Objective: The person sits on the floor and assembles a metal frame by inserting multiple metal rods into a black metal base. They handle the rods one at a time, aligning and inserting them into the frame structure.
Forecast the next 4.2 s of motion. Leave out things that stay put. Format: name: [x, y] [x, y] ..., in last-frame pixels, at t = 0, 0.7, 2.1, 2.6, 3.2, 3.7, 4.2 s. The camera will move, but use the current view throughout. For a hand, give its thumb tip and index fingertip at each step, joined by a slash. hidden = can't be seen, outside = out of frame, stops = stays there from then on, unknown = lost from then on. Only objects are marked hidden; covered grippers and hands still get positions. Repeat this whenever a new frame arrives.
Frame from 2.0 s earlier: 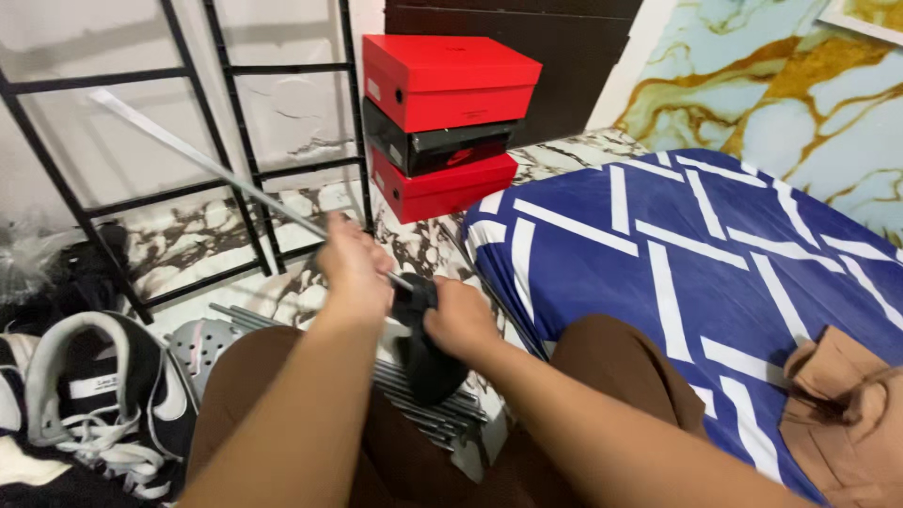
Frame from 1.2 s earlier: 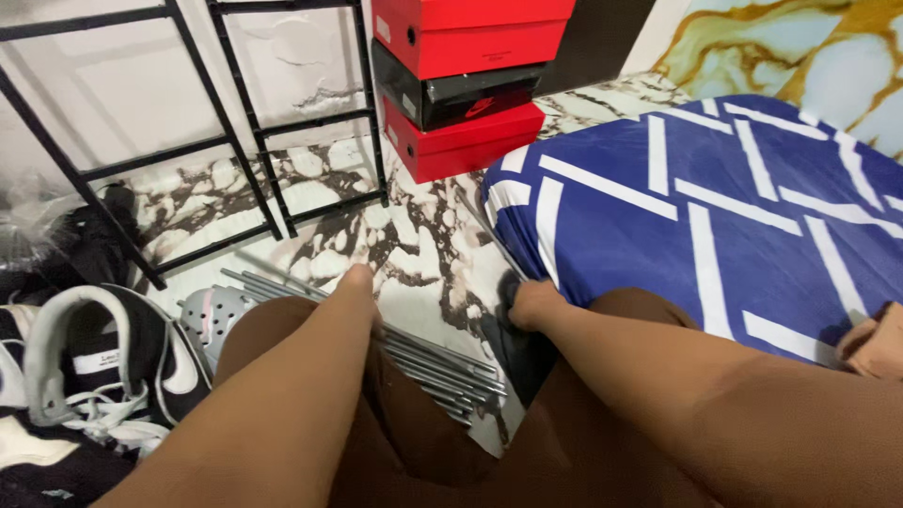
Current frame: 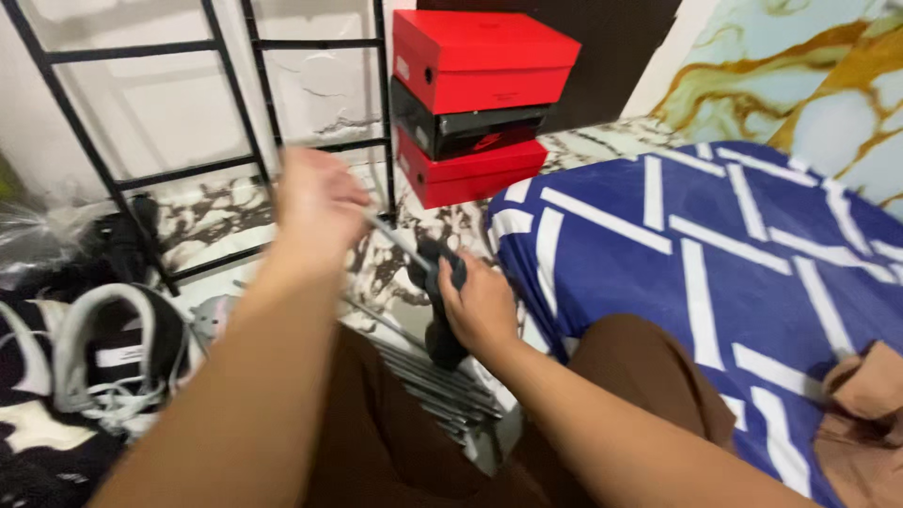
gray metal rod: [360, 212] [357, 218] [488, 162] [613, 199] [712, 280] [733, 274] [720, 237]
dark gray cloth: [443, 310] [511, 393] stops
black ladder-shaped metal frame: [322, 85] [322, 85] [411, 86] [459, 184] [435, 256] [427, 265] [425, 275]
left hand: [314, 146]/[317, 161] [116, 212]/[143, 218] [387, 133]/[396, 148] [504, 248]/[505, 252] [468, 279]/[479, 285] [513, 330]/[526, 338] [554, 384]/[555, 383]
right hand: [447, 265]/[455, 267] [466, 289]/[460, 280] [550, 218]/[535, 219] [699, 227]/[674, 230] [762, 252]/[732, 263] [717, 265]/[709, 289] [690, 248]/[686, 273]

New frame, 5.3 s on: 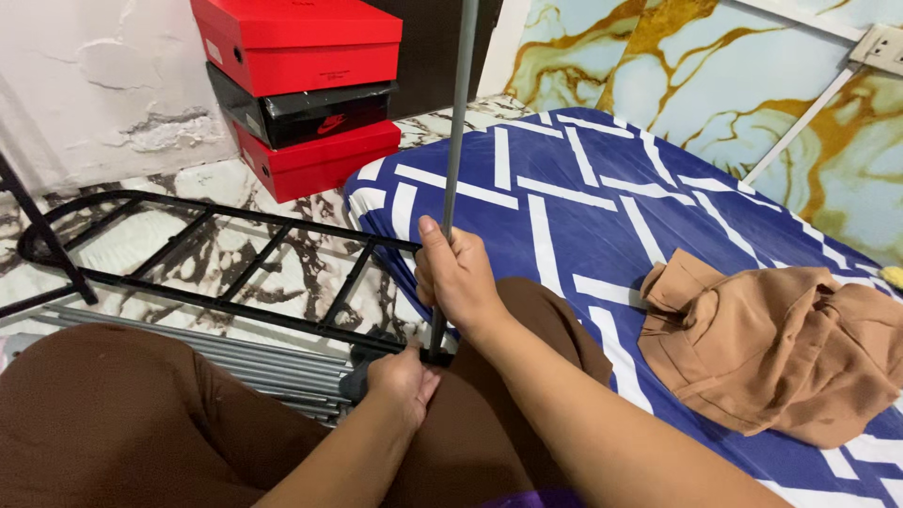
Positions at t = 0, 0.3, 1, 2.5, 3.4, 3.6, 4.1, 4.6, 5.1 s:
gray metal rod: [456, 155] [459, 156] [479, 173] [506, 103] [515, 116] [478, 116] [398, 138] [414, 154] [362, 146]
black ladder-shaped metal frame: [251, 265] [251, 264] [229, 259] [219, 202] [219, 213] [237, 218] [140, 270] [110, 286] [84, 268]
black ladder-shaped metal frame: [25, 219] [25, 219] [25, 219] [25, 219] [25, 219] [25, 219] [25, 219] [25, 219] outside
left hand: [414, 342]/[420, 350] [413, 340]/[414, 348] [334, 300]/[336, 304] [333, 240]/[339, 241] [411, 267]/[417, 268] [384, 272]/[387, 269] [302, 304]/[302, 306] [20, 251]/outside [86, 233]/[76, 257]
right hand: [425, 223]/[440, 266] [426, 220]/[436, 261] [451, 178]/[466, 228] [471, 142]/[471, 170] [470, 176]/[462, 204] [450, 174]/[442, 205] [367, 220]/[366, 254] [361, 252]/[358, 287] [336, 233]/[334, 269]

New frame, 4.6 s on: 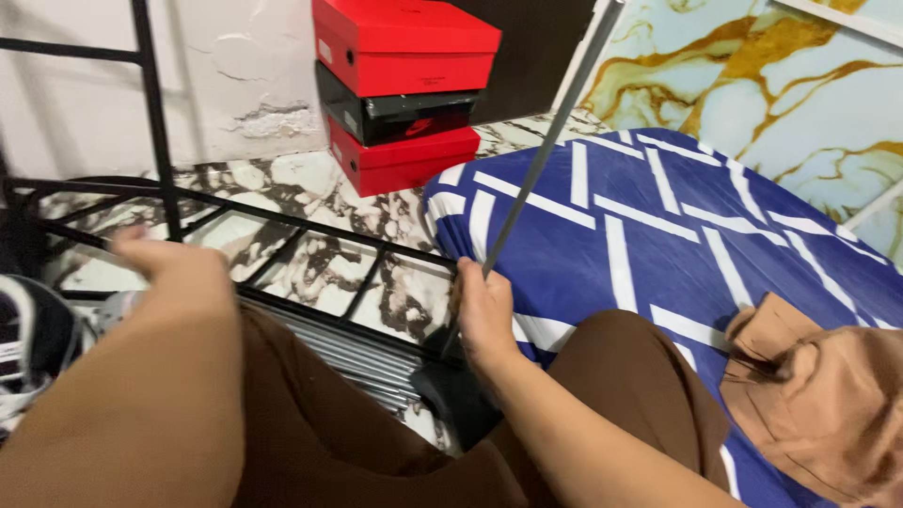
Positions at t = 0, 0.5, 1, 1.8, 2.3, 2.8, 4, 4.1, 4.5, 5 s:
gray metal rod: [536, 172] [483, 157] [533, 136] [553, 58] [483, 98] [516, 152] [471, 171] [470, 170] [500, 185] [512, 185]
black ladder-shaped metal frame: [261, 261] [257, 252] [276, 246] [222, 208] [196, 215] [244, 238] [236, 246] stops
black ladder-shaped metal frame: [78, 99] [100, 52] [29, 4] outside outside outside hidden hidden hidden hidden
left hand: [176, 217]/[154, 232] [224, 208]/[211, 227] [196, 63]/[188, 105] outside outside outside [380, 327]/[392, 317] [378, 324]/[390, 319] [388, 372]/[396, 354] [447, 266]/[440, 254]
right hand: [467, 260]/[461, 293] [448, 239]/[439, 272] [486, 201]/[471, 232] [496, 111]/[476, 158] [431, 169]/[417, 194] [465, 204]/[449, 222] [435, 215]/[434, 248] [434, 214]/[432, 246] [446, 252]/[439, 278] [460, 297]/[452, 283]

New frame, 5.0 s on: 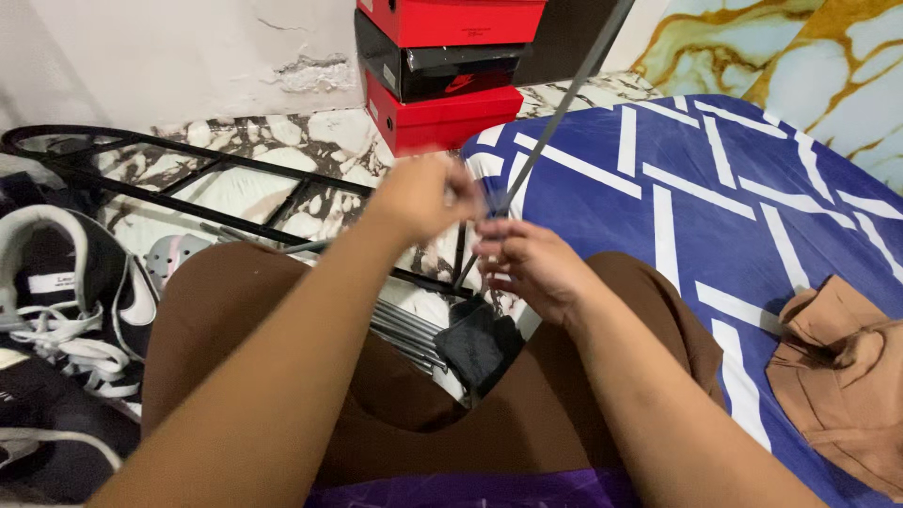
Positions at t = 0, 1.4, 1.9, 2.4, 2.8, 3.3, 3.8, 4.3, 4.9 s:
gray metal rod: [332, 243] [517, 99] [516, 102] [519, 84] [506, 90] [502, 93] [513, 91] [528, 98] [528, 98]
left hand: [478, 212]/[471, 200] [560, 6]/outside [563, 7]/outside [552, 3]/outside outside/[536, 32] outside/[523, 20] [565, 1]/[546, 31] [485, 109]/[471, 99] [426, 306]/[428, 302]
right hand: [490, 245]/[482, 232] [503, 129]/[496, 117] [506, 129]/[498, 120] [507, 124]/[499, 114] [497, 131]/[496, 119] [492, 105]/[489, 108] [505, 69]/[499, 95] [515, 144]/[512, 150] [453, 287]/[447, 291]

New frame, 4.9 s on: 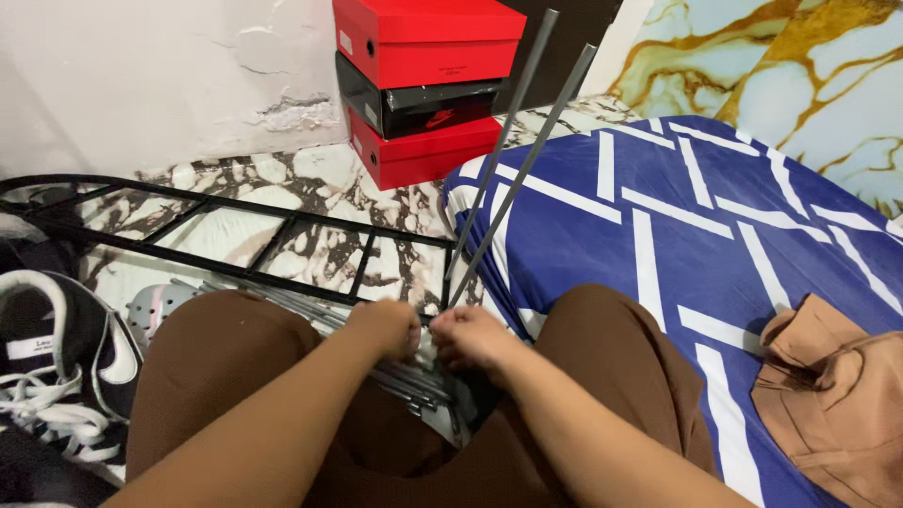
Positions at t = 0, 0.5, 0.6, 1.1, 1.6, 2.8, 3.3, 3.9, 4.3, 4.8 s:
gray metal rod: [332, 310] [221, 158] [313, 126] [474, 85] [463, 207] [489, 113] [488, 102] [492, 101] [487, 105] [482, 109]
left hand: [412, 347]/[414, 342] [435, 210]/[426, 216] [455, 146]/[446, 174] outside/[531, 6] [370, 140]/[328, 135] [495, 138]/[487, 144] [476, 150]/[479, 142] [470, 152]/[480, 144] stops
right hand: [439, 326]/[433, 330] [490, 250]/[480, 248] [500, 228]/[484, 225] [452, 266]/[423, 247] [505, 213]/[479, 206] [471, 194]/[469, 180] [465, 180]/[465, 175] stops

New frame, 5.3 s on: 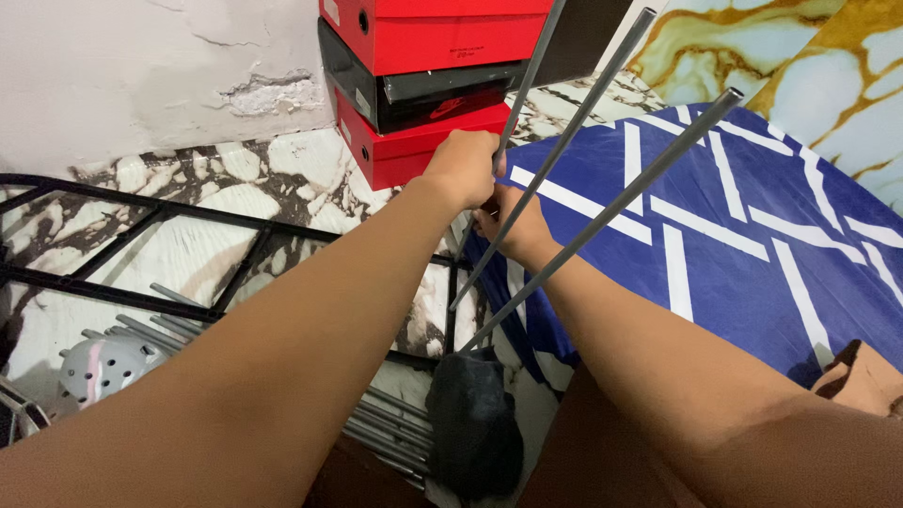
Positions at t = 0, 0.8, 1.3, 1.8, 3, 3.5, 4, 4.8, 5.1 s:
gray metal rod: [595, 226] [595, 226] [595, 226] [595, 226] [595, 226] [595, 226] [595, 226] [525, 154] [583, 210]
black ladder-shaped metal frame: [212, 261] [212, 261] [212, 261] [212, 261] [212, 261] [212, 261] [212, 261] [221, 264] [230, 259]
gray metal rod: [550, 161] [550, 161] [550, 161] [550, 161] [550, 161] [550, 161] [550, 161] [512, 143] [573, 165]
gray metal rod: [509, 130] [503, 130] [513, 131] [523, 114] [527, 142] [527, 142] [527, 142] [502, 130] [548, 139]
gray metal rod: hidden hidden hidden hidden hidden hidden [288, 427] outside outside
left hand: [485, 178]/[494, 170] [484, 177]/[494, 167] [491, 184]/[499, 170] [559, 84]/[546, 75] [358, 405]/[350, 387] [390, 505]/[402, 462] [420, 456]/[424, 443] [296, 329]/[291, 325] [328, 349]/[322, 330]
right hand: [479, 213]/[480, 207] [479, 211]/[476, 202] [478, 222]/[484, 209] [485, 175]/[482, 178] [439, 404]/[435, 395] outside/[430, 481] [452, 433]/[445, 432] outside outside

